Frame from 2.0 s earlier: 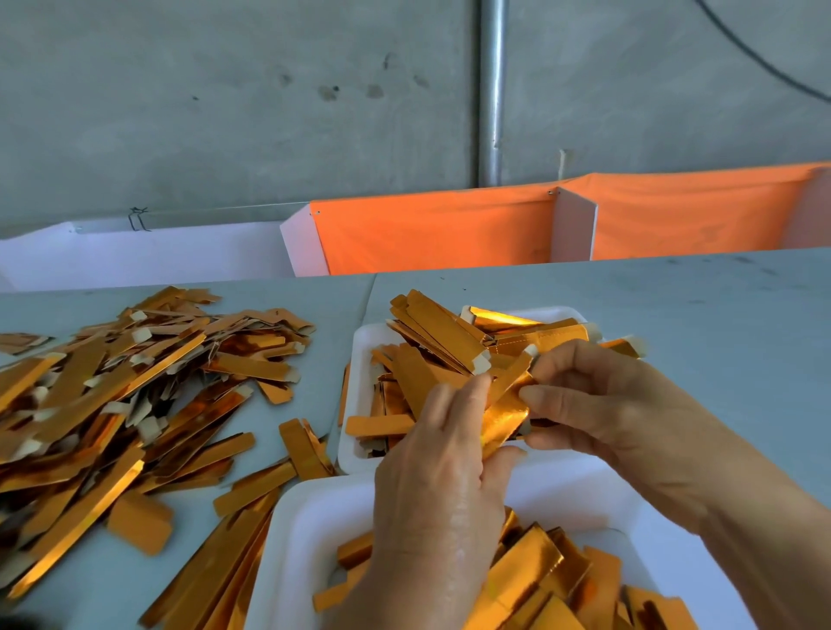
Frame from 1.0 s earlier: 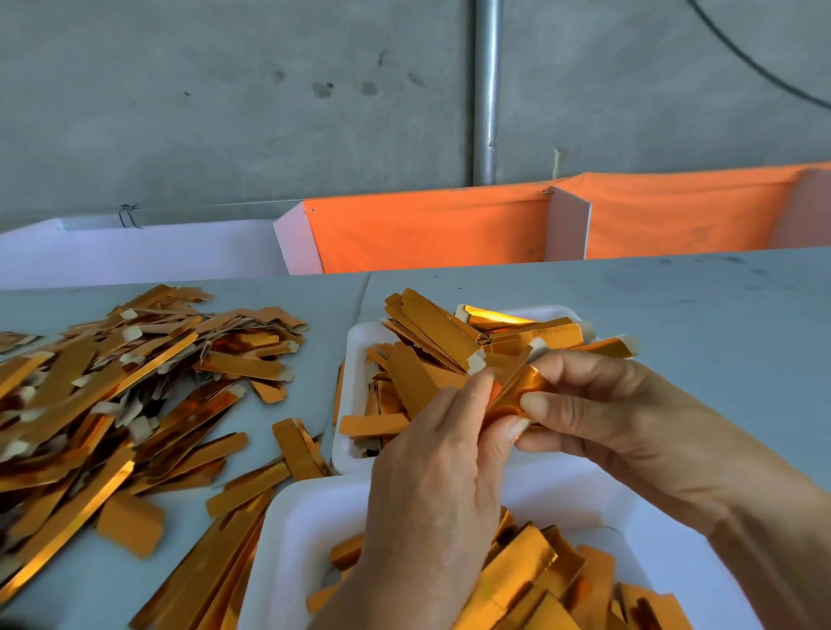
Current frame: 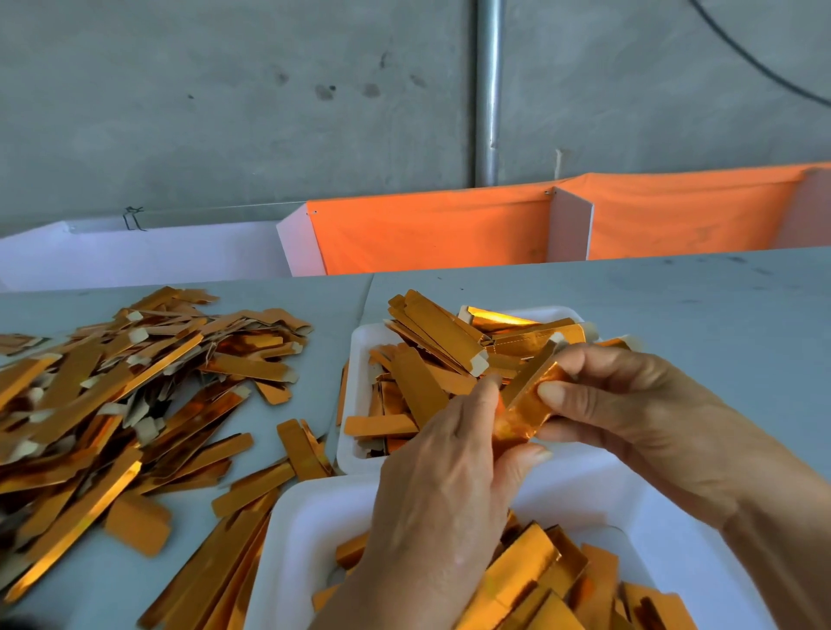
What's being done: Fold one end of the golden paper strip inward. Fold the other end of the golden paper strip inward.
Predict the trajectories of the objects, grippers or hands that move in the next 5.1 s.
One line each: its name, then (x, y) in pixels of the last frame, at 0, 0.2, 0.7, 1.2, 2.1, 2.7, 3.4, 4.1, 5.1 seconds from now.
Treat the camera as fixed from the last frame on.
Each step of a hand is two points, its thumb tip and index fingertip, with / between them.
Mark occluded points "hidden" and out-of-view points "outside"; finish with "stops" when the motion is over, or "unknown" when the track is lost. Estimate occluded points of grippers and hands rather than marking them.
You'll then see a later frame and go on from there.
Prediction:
golden paper strip: (522, 403) (520, 409) (529, 421) (521, 424) (513, 444) (498, 420) (505, 442) (500, 438) (500, 446)
left hand: (566, 443)/(521, 338) (548, 437)/(517, 345) (547, 461)/(536, 377) (518, 437)/(530, 390) (523, 428)/(527, 414) (527, 435)/(524, 375) (540, 467)/(550, 407) (530, 459)/(539, 397) (527, 464)/(535, 403)
right hand: (545, 396)/(526, 400) (535, 410)/(514, 406) (532, 450)/(506, 434) (531, 430)/(517, 424) (526, 410)/(514, 404) (560, 386)/(541, 381) (535, 431)/(544, 423) (547, 439)/(549, 424) (541, 444)/(542, 428)

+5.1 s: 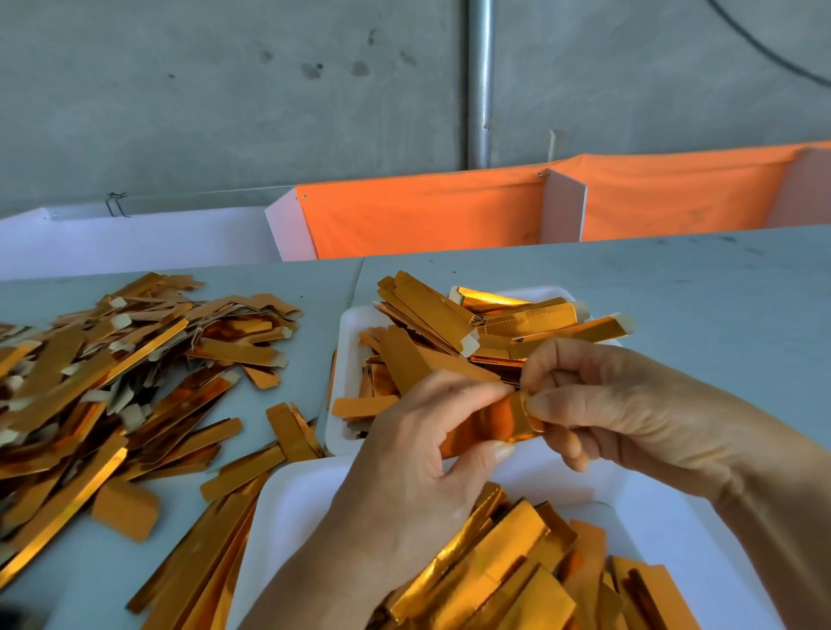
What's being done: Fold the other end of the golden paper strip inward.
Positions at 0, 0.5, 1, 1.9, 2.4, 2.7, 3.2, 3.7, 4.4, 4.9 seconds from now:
golden paper strip: (488, 422) (486, 417) (489, 414) (493, 419) (462, 381) (481, 365) (479, 442) (479, 410) (487, 390) (480, 394)
left hand: (516, 440)/(524, 379) (515, 444)/(524, 379) (507, 434)/(519, 378) (524, 435)/(519, 331) (492, 393)/(443, 327) (485, 399)/(487, 335) (469, 403)/(526, 422) (522, 407)/(502, 363) (493, 400)/(499, 341) (503, 407)/(512, 353)
right hand: (530, 419)/(530, 403) (534, 406)/(531, 392) (542, 394)/(537, 389) (539, 363)/(491, 425) (478, 487)/(465, 428) (487, 410)/(472, 396) (548, 390)/(498, 348) (515, 383)/(511, 401) (536, 380)/(520, 364) (529, 386)/(526, 367)

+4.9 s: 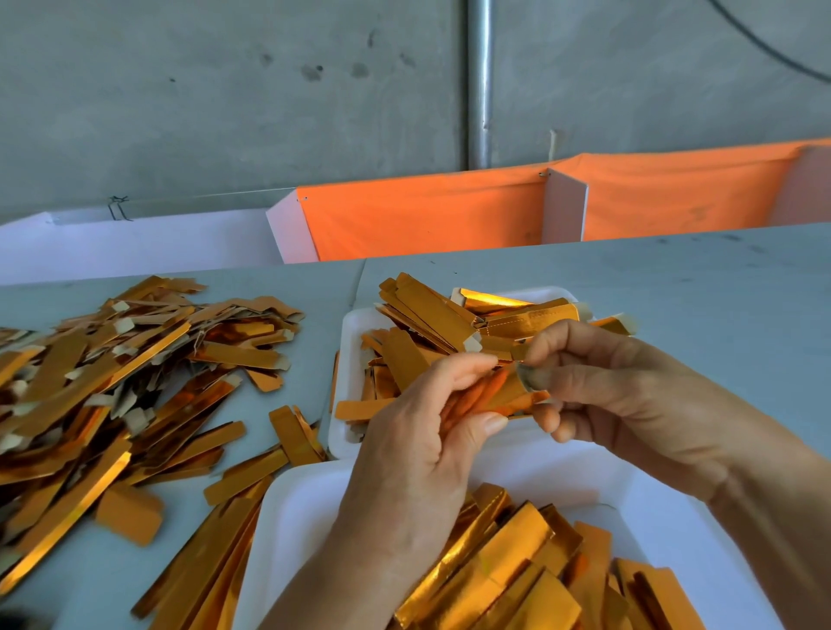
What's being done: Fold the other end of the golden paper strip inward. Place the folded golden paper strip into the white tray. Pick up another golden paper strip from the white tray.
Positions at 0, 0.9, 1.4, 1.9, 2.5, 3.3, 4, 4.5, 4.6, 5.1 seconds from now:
golden paper strip: (483, 397) (487, 411) (492, 412) (525, 420) (514, 429) (528, 459) (459, 510) stops
golden paper strip: (404, 359) (404, 359) (404, 359) (404, 359) (404, 359) (404, 359) (420, 370) (446, 345) (450, 378) (490, 408)
left hand: (506, 410)/(515, 356) (518, 426)/(516, 399) (516, 432)/(515, 395) (531, 449)/(523, 412) (511, 439)/(517, 413) (548, 484)/(547, 437) (415, 405)/(447, 370) (432, 380)/(433, 330) (461, 380)/(442, 323) (479, 393)/(485, 388)
right hand: (533, 389)/(529, 369) (520, 413)/(536, 399) (544, 403)/(523, 384) (529, 413)/(537, 402) (527, 425)/(525, 406) (540, 421)/(532, 427) (428, 428)/(420, 388) (498, 377)/(488, 331) (504, 382)/(490, 344) (538, 370)/(513, 348)

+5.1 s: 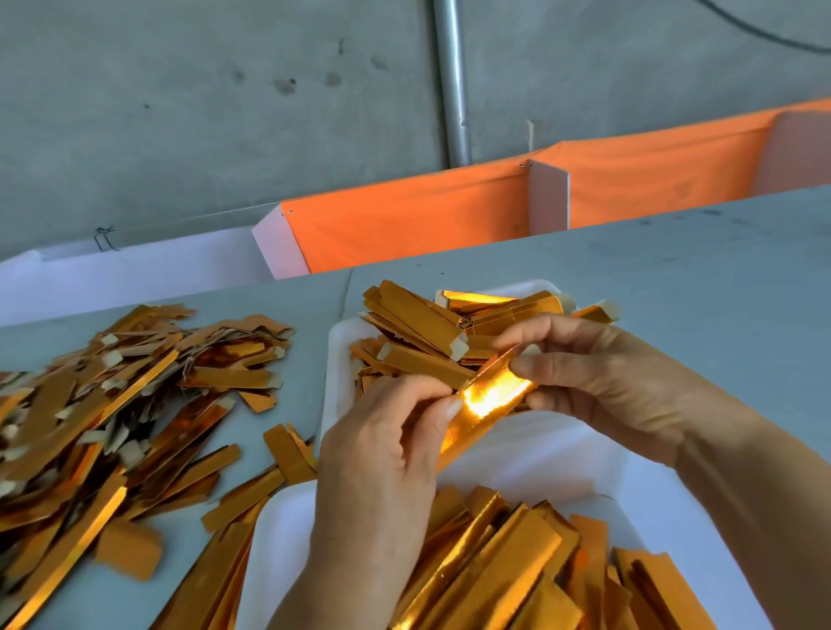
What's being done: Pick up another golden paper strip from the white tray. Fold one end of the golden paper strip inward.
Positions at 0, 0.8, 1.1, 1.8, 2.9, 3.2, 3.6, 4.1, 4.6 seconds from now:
golden paper strip: (474, 410) (487, 435) (488, 433) (477, 405) (464, 388) (466, 391) (464, 428) (464, 437) (467, 403)
left hand: (457, 397)/(463, 391) (494, 417)/(488, 412) (478, 404)/(484, 411) (476, 411)/(491, 402) (498, 415)/(482, 380) (505, 419)/(486, 400) (440, 407)/(473, 387) (446, 409)/(472, 386) (492, 425)/(485, 375)
right hand: (514, 369)/(489, 349) (522, 368)/(505, 352) (517, 374)/(515, 364) (521, 358)/(508, 360) (512, 400)/(493, 374) (516, 388)/(501, 381) (509, 417)/(486, 412) (484, 456)/(483, 435) (500, 402)/(491, 421)

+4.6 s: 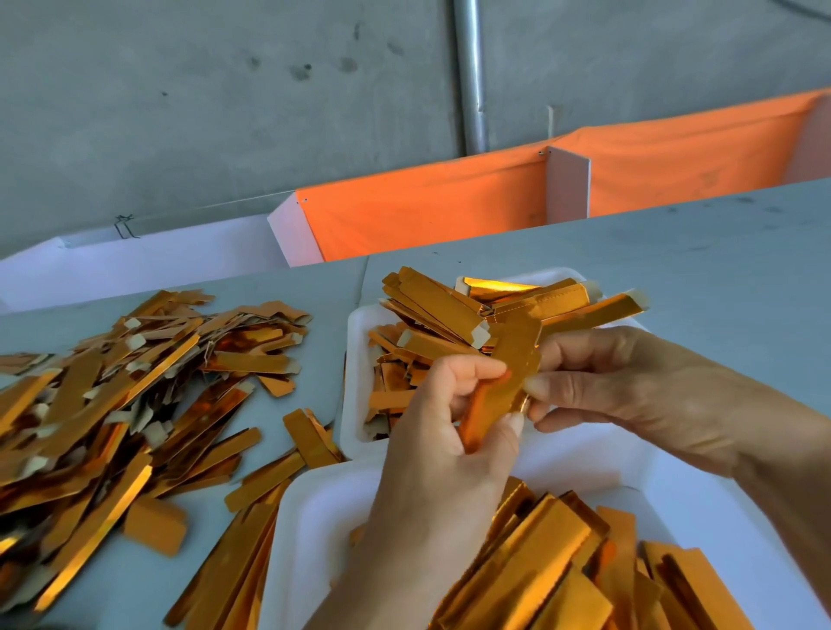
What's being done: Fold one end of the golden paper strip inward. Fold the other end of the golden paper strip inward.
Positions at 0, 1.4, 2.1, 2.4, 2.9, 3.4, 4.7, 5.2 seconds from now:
golden paper strip: (497, 390) (504, 380) (493, 404) (504, 400) (485, 416) (491, 418) (503, 420) (490, 435)
left hand: (523, 413)/(517, 361) (514, 401)/(498, 312) (505, 425)/(483, 336) (523, 415)/(492, 323) (507, 442)/(489, 347) (515, 435)/(470, 332) (464, 410)/(501, 344) (473, 415)/(512, 389)
right hand: (534, 389)/(523, 409) (509, 378)/(501, 389) (505, 402)/(500, 419) (507, 396)/(494, 412) (488, 412)/(488, 428) (495, 441)/(484, 439) (499, 391)/(502, 393) (504, 386)/(512, 375)

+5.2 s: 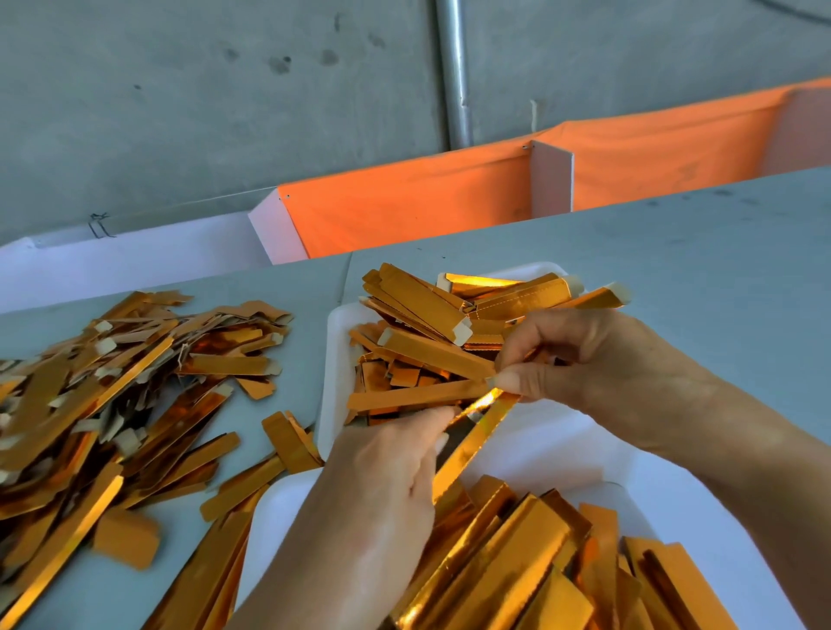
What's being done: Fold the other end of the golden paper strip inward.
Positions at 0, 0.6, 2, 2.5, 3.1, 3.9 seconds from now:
golden paper strip: (467, 436) (498, 384) (477, 381) (476, 413) (463, 431) (460, 438)
left hand: (450, 417)/(490, 388) (497, 407)/(475, 304) (486, 407)/(482, 316) (466, 413)/(478, 328) (457, 415)/(488, 348) (486, 438)/(491, 382)
right hand: (481, 386)/(490, 374) (500, 381)/(517, 318) (490, 403)/(489, 399) (479, 418)/(474, 423) (460, 430)/(465, 427) (482, 407)/(484, 408)

